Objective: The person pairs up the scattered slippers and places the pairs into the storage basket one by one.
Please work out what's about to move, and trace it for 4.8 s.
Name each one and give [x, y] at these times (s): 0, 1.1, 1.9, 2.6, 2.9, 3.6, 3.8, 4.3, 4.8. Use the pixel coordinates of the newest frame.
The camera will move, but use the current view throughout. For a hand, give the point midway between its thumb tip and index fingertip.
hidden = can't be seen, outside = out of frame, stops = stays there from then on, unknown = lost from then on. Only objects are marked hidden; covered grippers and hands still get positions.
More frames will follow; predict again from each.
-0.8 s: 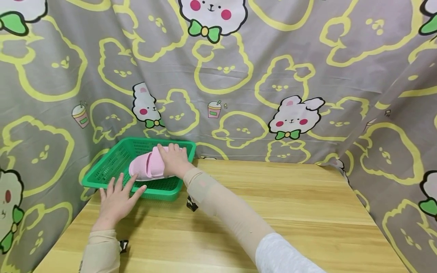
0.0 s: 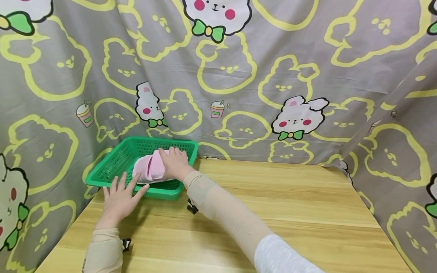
pink slipper: [156, 166] [152, 169] [151, 171] [148, 174] [148, 175] stops
white slipper: [154, 180] [165, 156] [163, 159] stops
right hand: [158, 164] [153, 168] [160, 167] [159, 171] [157, 174] [155, 174] [154, 175] stops

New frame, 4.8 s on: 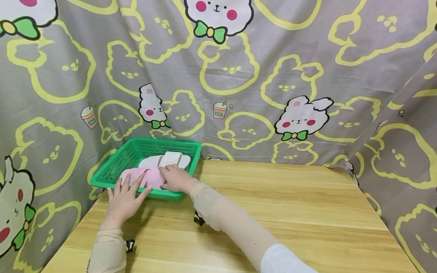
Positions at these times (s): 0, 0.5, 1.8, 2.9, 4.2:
right hand: [157, 178] [158, 178] [171, 180] [196, 182] unknown

